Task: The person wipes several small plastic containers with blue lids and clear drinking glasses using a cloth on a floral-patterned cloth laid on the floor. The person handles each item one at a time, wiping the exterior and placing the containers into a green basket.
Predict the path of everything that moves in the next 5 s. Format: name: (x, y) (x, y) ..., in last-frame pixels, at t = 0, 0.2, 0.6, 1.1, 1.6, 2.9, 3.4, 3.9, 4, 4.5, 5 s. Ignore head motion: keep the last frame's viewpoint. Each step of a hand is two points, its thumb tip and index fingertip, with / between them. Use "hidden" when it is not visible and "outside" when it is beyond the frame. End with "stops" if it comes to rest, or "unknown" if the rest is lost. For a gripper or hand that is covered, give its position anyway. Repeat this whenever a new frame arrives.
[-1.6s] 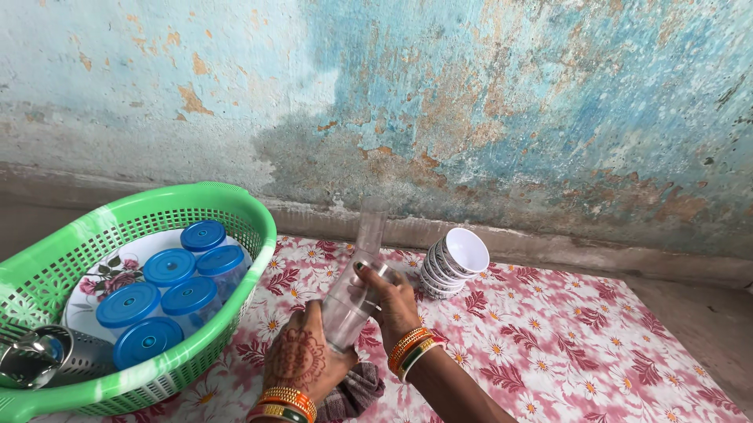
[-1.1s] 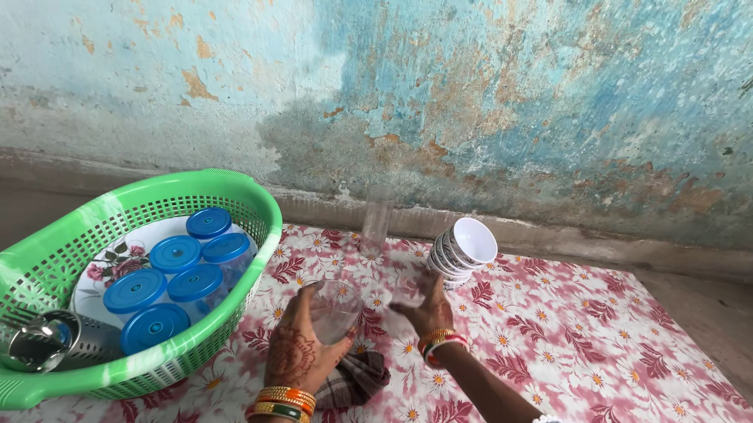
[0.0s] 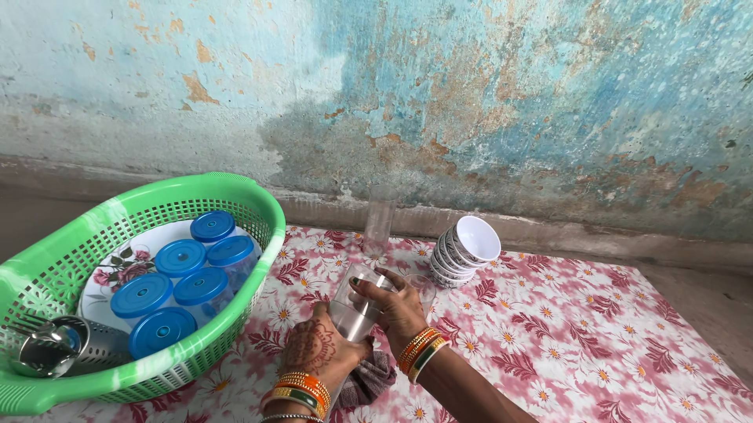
clear drinking glass: (359, 296) (358, 303) (360, 299) (352, 297) (397, 253) (384, 293) stops
clear drinking glass: (348, 318) (351, 324) (351, 319) (346, 316) (339, 324) hidden (340, 291) stops
clear drinking glass: (380, 214) (380, 214) (380, 214) (380, 214) (380, 214) (381, 226) (359, 192) (422, 201) (433, 199) (414, 215) (396, 252)
clear drinking glass: (378, 229) (378, 229) (378, 229) (378, 229) (378, 229) (378, 240) (343, 210) (353, 271) (326, 274) (335, 242) (354, 211)
left hand: (365, 348)/(327, 316) (366, 353)/(326, 321) (371, 330)/(331, 314) (365, 340)/(324, 324) (366, 343)/(322, 306) (362, 261)/(339, 233) (344, 238)/(320, 199) (355, 307)/(325, 262) (342, 306)/(300, 255) (353, 264)/(313, 225) (363, 225)/(347, 200)
right hand: (360, 287)/(382, 274) (360, 289)/(378, 271) (361, 276)/(354, 277) (340, 277)/(348, 291) (405, 219)/(412, 220) (385, 230)/(385, 205) (374, 191)/(377, 188) (418, 171)/(422, 180) (440, 173)/(454, 177) (405, 223)/(428, 197) (398, 266)/(409, 250)

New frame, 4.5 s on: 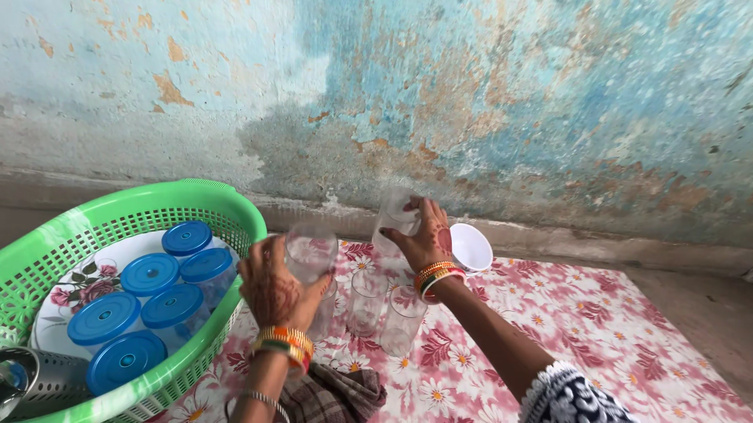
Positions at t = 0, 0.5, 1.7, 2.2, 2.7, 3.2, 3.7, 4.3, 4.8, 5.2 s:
clear drinking glass: (321, 310) (321, 310) (300, 294) (256, 382) outside (297, 419) outside outside outside outside
clear drinking glass: (395, 223) (377, 260) (379, 268) stops
clear drinking glass: (309, 255) (331, 219) (338, 278) stops
dark checked wiping cloth: (333, 395) (333, 395) (333, 395) (350, 399) outside (309, 406) outside outside outside outside
left hand: (330, 278)/(285, 238) (341, 233)/(323, 207) (315, 307)/(289, 259) (255, 357)/(251, 348) outside/(289, 406) outside/(287, 405) outside/(284, 408) outside/(297, 413) outside/(293, 412) outside/(301, 411)
right hand: (386, 233)/(410, 204) (379, 275)/(390, 257) (339, 290)/(331, 285) (315, 420)/(299, 409) outside/(281, 403) (291, 399)/(291, 387) outside/(304, 400) outside/(293, 401) outside/(305, 401) (331, 421)/(324, 402)

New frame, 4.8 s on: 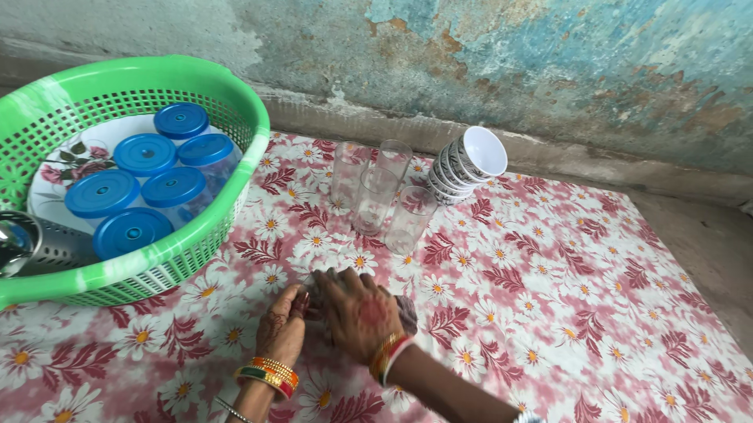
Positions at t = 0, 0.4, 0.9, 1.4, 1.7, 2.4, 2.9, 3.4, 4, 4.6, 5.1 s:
clear drinking glass: (313, 301) (327, 302) (317, 294) (318, 297) (326, 297) (322, 298) (327, 300) (323, 298) (333, 302) (326, 284) (311, 258)
dark checked wiping cloth: (371, 307) (356, 306) (329, 288) (371, 302) (355, 301) (342, 295) (355, 307) (372, 296) (359, 308) (372, 308) (352, 225)
left hand: (304, 295)/(309, 287) (310, 296)/(316, 287) (305, 315)/(322, 287) (309, 300)/(316, 291) (310, 304)/(313, 286) (310, 301)/(320, 288) (313, 300)/(320, 287) (315, 289)/(333, 282) (319, 291)/(326, 300) (293, 281)/(300, 261) (325, 286)/(325, 275)
right hand: (330, 303)/(324, 274) (349, 291)/(341, 277) (320, 276)/(311, 264) (335, 312)/(325, 271) (348, 286)/(340, 271) (329, 277)/(322, 265) (352, 293)/(343, 275) (334, 304)/(320, 271) (356, 294)/(351, 279) (371, 263)/(363, 270) (356, 230)/(369, 179)

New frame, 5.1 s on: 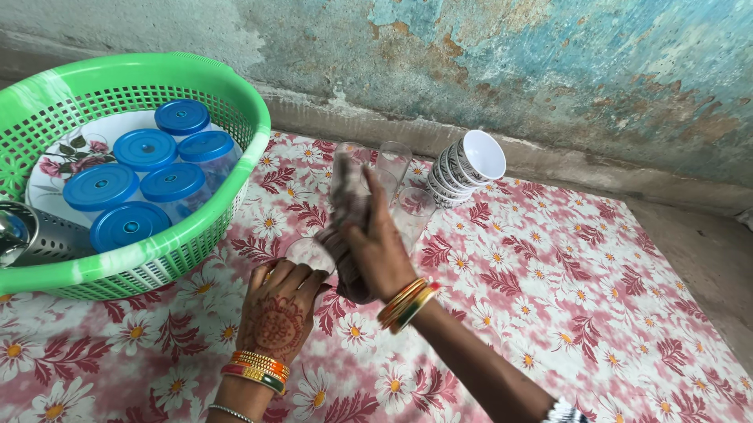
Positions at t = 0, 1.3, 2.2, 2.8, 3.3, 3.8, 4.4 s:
clear drinking glass: (307, 261) (306, 298) (312, 300) (319, 305) (310, 277) stops
dark checked wiping cloth: (349, 229) (345, 298) (322, 305) (345, 326) (333, 308) (314, 288) (307, 288)
left hand: (320, 289)/(321, 278) (326, 312)/(307, 253) (332, 316)/(319, 262) (331, 322)/(328, 260) (308, 269)/(291, 263) (323, 267)/(278, 257) (308, 269)/(288, 264)
right hand: (353, 234)/(368, 183) (323, 329)/(305, 299) (327, 292)/(319, 297) (334, 308)/(320, 302) (339, 299)/(327, 289) (329, 322)/(311, 292) (320, 321)/(300, 284)

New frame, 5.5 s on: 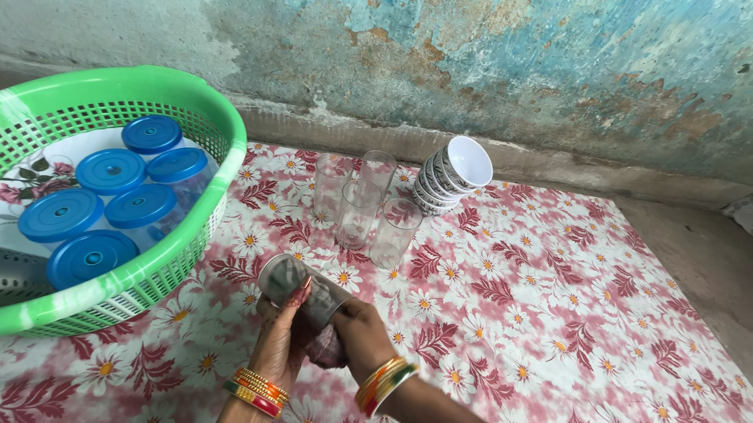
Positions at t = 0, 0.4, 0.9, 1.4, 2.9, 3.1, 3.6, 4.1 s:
dark checked wiping cloth: (318, 320) (310, 306) (311, 311) (317, 317) (321, 316) (319, 316) (321, 318) (311, 311)
left hand: (302, 290)/(289, 283) (308, 287)/(284, 284) (307, 284)/(283, 277) stops
right hand: (330, 312)/(317, 301) (323, 330)/(315, 311) (326, 322)/(323, 303) (328, 309)/(317, 286) (333, 311)/(325, 294) (330, 312)/(325, 295) (330, 310)/(317, 297) (324, 321)/(315, 304)

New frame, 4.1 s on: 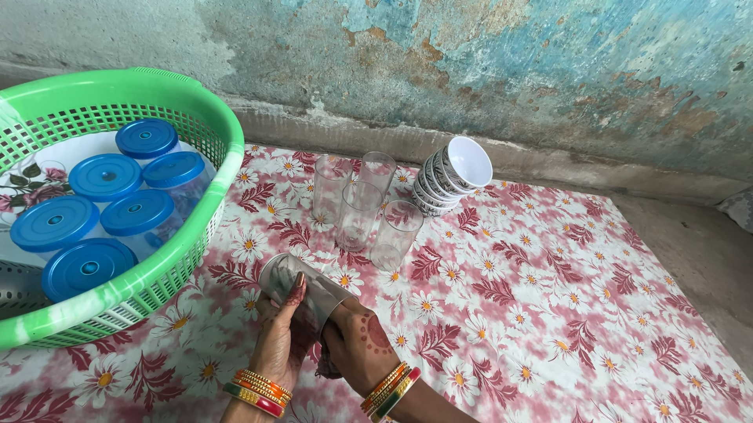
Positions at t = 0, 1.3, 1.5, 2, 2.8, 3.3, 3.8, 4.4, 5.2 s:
left hand: (300, 284)/(284, 279) (318, 289)/(283, 270) (317, 292)/(280, 272) (319, 292)/(290, 280) (315, 291)/(271, 276) stops
right hand: (329, 325)/(319, 308) (337, 314)/(329, 306) (338, 313)/(331, 312) (332, 322)/(322, 296) (331, 318)/(330, 304) (330, 311)/(323, 304) (331, 322)/(323, 305) (337, 305)/(324, 290) (328, 309)/(320, 301)

